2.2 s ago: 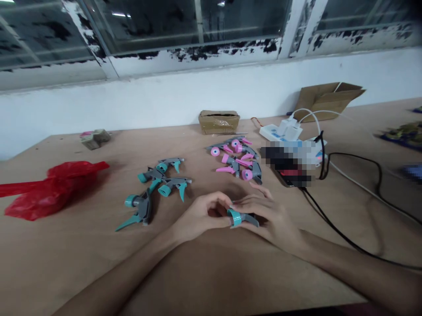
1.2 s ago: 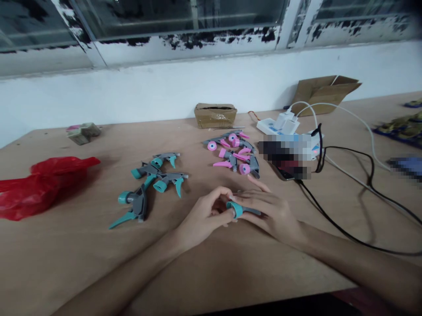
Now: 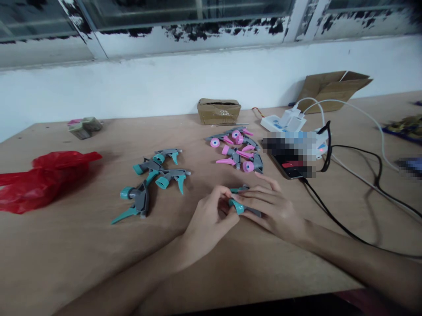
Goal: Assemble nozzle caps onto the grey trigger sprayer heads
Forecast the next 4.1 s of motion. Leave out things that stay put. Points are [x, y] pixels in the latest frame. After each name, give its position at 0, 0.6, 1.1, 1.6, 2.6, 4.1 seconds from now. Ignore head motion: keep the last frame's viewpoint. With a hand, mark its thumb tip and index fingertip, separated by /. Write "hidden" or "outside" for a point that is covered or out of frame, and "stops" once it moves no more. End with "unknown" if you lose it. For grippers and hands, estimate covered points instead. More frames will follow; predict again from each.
teal and grey trigger sprayer: [243, 207] [242, 204] [252, 197] [254, 195] [251, 204] [249, 205]
small white round gasket: hidden hidden [216, 184] [237, 194] [241, 205] hidden
left hand: [235, 212]/[234, 205] [227, 206]/[228, 210] [216, 188]/[217, 192] [230, 194]/[231, 202] [233, 208]/[237, 205] [237, 208]/[237, 210]
right hand: [242, 211]/[232, 203] [241, 207]/[230, 196] [248, 202]/[243, 192] [246, 204]/[246, 189] [241, 212]/[240, 200] [242, 208]/[239, 200]

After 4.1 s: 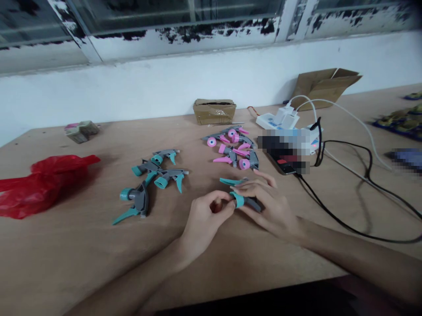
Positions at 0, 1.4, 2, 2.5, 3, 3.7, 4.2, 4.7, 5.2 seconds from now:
teal and grey trigger sprayer: [245, 200] [245, 198] [246, 200] [245, 194] [187, 160] [196, 176] [175, 175] [188, 172] [188, 172]
pink and grey trigger sprayer: [251, 161] [251, 161] [251, 161] [251, 161] [251, 161] [247, 159] [249, 164] [242, 189] [242, 204]
small white round gasket: hidden [237, 196] [238, 200] [238, 191] [186, 159] hidden hidden hidden hidden
small white round gasket: [245, 163] [245, 163] [245, 163] [245, 163] [245, 163] [245, 164] [246, 164] [239, 189] hidden
left hand: [234, 205]/[234, 206] [240, 215]/[240, 205] [240, 215]/[240, 203] [235, 213]/[239, 201] [148, 217]/[134, 194] [186, 198]/[181, 181] [220, 179]/[210, 168] [235, 196]/[238, 185] [238, 208]/[239, 198]
right hand: [239, 204]/[236, 196] [237, 206]/[240, 195] [236, 208]/[239, 197] [238, 201]/[240, 190] [188, 170]/[188, 160] [236, 168]/[235, 149] [248, 172]/[246, 162] [244, 200]/[237, 184] [243, 212]/[234, 199]

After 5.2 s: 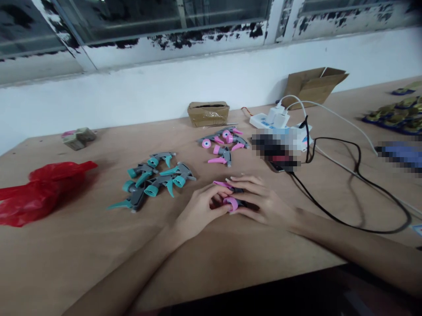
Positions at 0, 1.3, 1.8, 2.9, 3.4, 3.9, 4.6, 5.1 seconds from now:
pink and grey trigger sprayer: [237, 204] [238, 209] [238, 205] [241, 201] [240, 190] [238, 192] [237, 195] [238, 198]
small white round gasket: hidden hidden [231, 207] hidden [221, 187] [232, 191] [232, 194] [232, 197]
left hand: [232, 207]/[233, 197] [229, 214]/[230, 203] [229, 212]/[230, 202] [226, 205]/[230, 205] [216, 188]/[219, 191] [228, 193]/[229, 195] [223, 195]/[226, 197] [225, 199]/[230, 195]
right hand: [237, 211]/[227, 198] [235, 220]/[230, 205] [235, 214]/[232, 202] [235, 204]/[236, 199] [236, 199]/[237, 188] [236, 203]/[232, 189] [235, 207]/[231, 190] [234, 208]/[231, 193]

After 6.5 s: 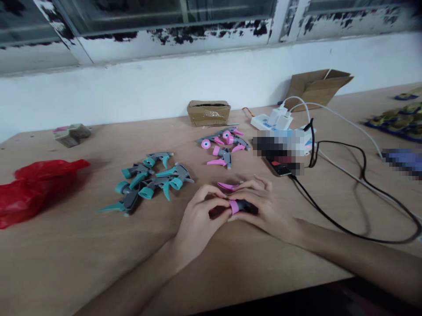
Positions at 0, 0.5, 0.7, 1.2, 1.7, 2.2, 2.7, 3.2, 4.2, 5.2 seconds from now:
teal and grey trigger sprayer: [179, 176] [179, 176] [179, 176] [179, 176] [179, 176] [179, 176] [179, 176] [179, 176] [170, 183] [179, 154]
teal and grey trigger sprayer: [129, 200] [129, 200] [129, 200] [129, 200] [129, 200] [129, 200] [129, 200] [129, 200] [119, 193] [141, 162]
teal and grey trigger sprayer: [155, 185] [155, 185] [155, 185] [155, 185] [155, 185] [155, 185] [155, 185] [155, 185] [151, 187] [162, 154]
teal and grey trigger sprayer: [156, 158] [156, 158] [156, 158] [156, 158] [156, 158] [156, 158] [156, 158] [156, 158] [154, 161] [164, 140]
teal and grey trigger sprayer: [138, 170] [138, 170] [138, 170] [138, 170] [138, 170] [138, 170] [138, 170] [138, 170] [131, 175] [143, 148]
pink and grey trigger sprayer: [240, 205] [243, 200] [245, 200] [248, 192] [253, 179] [252, 175] [252, 175] [252, 175] [252, 175] [251, 170]
pink and grey trigger sprayer: [225, 157] [225, 157] [225, 157] [225, 157] [225, 157] [225, 156] [218, 165] [223, 264] [189, 275] [191, 267]
pink and grey trigger sprayer: [210, 140] [210, 140] [210, 140] [210, 140] [210, 140] [220, 136] [204, 142] [219, 197] [185, 219] [189, 220]
pink and grey trigger sprayer: [228, 133] [228, 133] [228, 133] [228, 133] [228, 133] [228, 133] [215, 136] [202, 138] [219, 208] [220, 196]
pink and grey trigger sprayer: [239, 142] [239, 142] [239, 142] [239, 142] [239, 142] [240, 138] hidden hidden [248, 223] [248, 224]
small white round gasket: hidden hidden [240, 201] [242, 191] hidden hidden hidden hidden hidden hidden
left hand: [228, 209]/[233, 209] [232, 205]/[235, 207] [229, 210]/[238, 208] [226, 209]/[234, 206] [220, 201]/[226, 197] [225, 139]/[215, 131] [218, 148]/[213, 143] [232, 220]/[230, 201] [152, 203]/[134, 177] [201, 270]/[201, 219]
right hand: [232, 218]/[229, 201] [236, 214]/[232, 196] [241, 216]/[236, 195] [243, 203]/[243, 186] [243, 186]/[242, 176] [238, 146]/[237, 142] unknown

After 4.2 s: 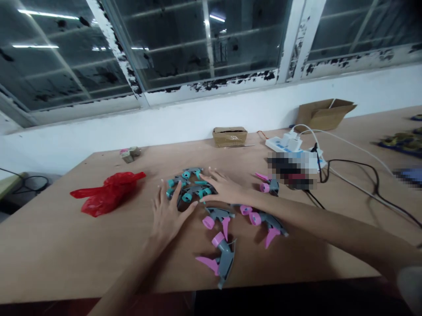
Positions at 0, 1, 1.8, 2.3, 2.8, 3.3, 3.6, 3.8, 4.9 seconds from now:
teal and grey trigger sprayer: [206, 189] [212, 167] stops
teal and grey trigger sprayer: [171, 194] [182, 173] stops
teal and grey trigger sprayer: [192, 191] [196, 167] stops
teal and grey trigger sprayer: [192, 172] [198, 157] stops
teal and grey trigger sprayer: [178, 182] [184, 162] stops
pink and grey trigger sprayer: [271, 186] [269, 180] [257, 158] stops
pink and grey trigger sprayer: [224, 258] [226, 252] [227, 246] [227, 207] [227, 212] [236, 218] [248, 221] [251, 215] [251, 225]
pink and grey trigger sprayer: [218, 216] [222, 216] [223, 212] [225, 186] stops
pink and grey trigger sprayer: [245, 209] [245, 200] [245, 200] [241, 181] [251, 181] stops
pink and grey trigger sprayer: [269, 221] [269, 221] [265, 215] [254, 196] [257, 192] stops
left hand: [195, 202]/[182, 183] [235, 251]/[234, 212] [235, 243]/[236, 214] [237, 205]/[234, 187] [225, 198]/[219, 196] [238, 211]/[230, 210] [241, 216]/[238, 219] [240, 213]/[239, 208] [238, 226]/[237, 217]
right hand: [203, 201]/[201, 175] [256, 213]/[246, 188] [256, 227]/[242, 190] [246, 204]/[240, 185] [247, 202]/[241, 183] [238, 227]/[238, 201] [243, 220]/[239, 206] [246, 217]/[238, 203] [244, 226]/[236, 218]

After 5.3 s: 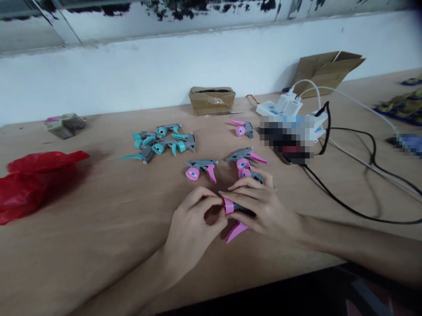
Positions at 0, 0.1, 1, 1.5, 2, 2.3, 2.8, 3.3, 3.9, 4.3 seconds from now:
pink and grey trigger sprayer: [236, 208] [235, 207] [238, 201] [237, 205] [238, 205] [237, 205] [239, 206] [240, 206] [240, 208] [243, 201]
small white round gasket: hidden hidden [220, 192] [226, 201] [229, 203] [228, 203] [229, 204] [231, 205] [232, 202] [234, 199]
left hand: [219, 211]/[224, 210] [220, 209]/[224, 211] [216, 191]/[219, 200] [220, 201]/[218, 206] [222, 208]/[225, 205] [222, 208]/[224, 204] [224, 210]/[225, 203] [224, 209]/[229, 205] [225, 210]/[228, 211] [228, 207]/[232, 202]
right hand: [231, 212]/[220, 197] [230, 212]/[221, 196] [230, 211]/[226, 190] [229, 216]/[222, 193] [230, 217]/[222, 196] [230, 217]/[223, 196] [231, 216]/[224, 196] [232, 218]/[225, 197] [233, 217]/[223, 199] [233, 215]/[228, 193]

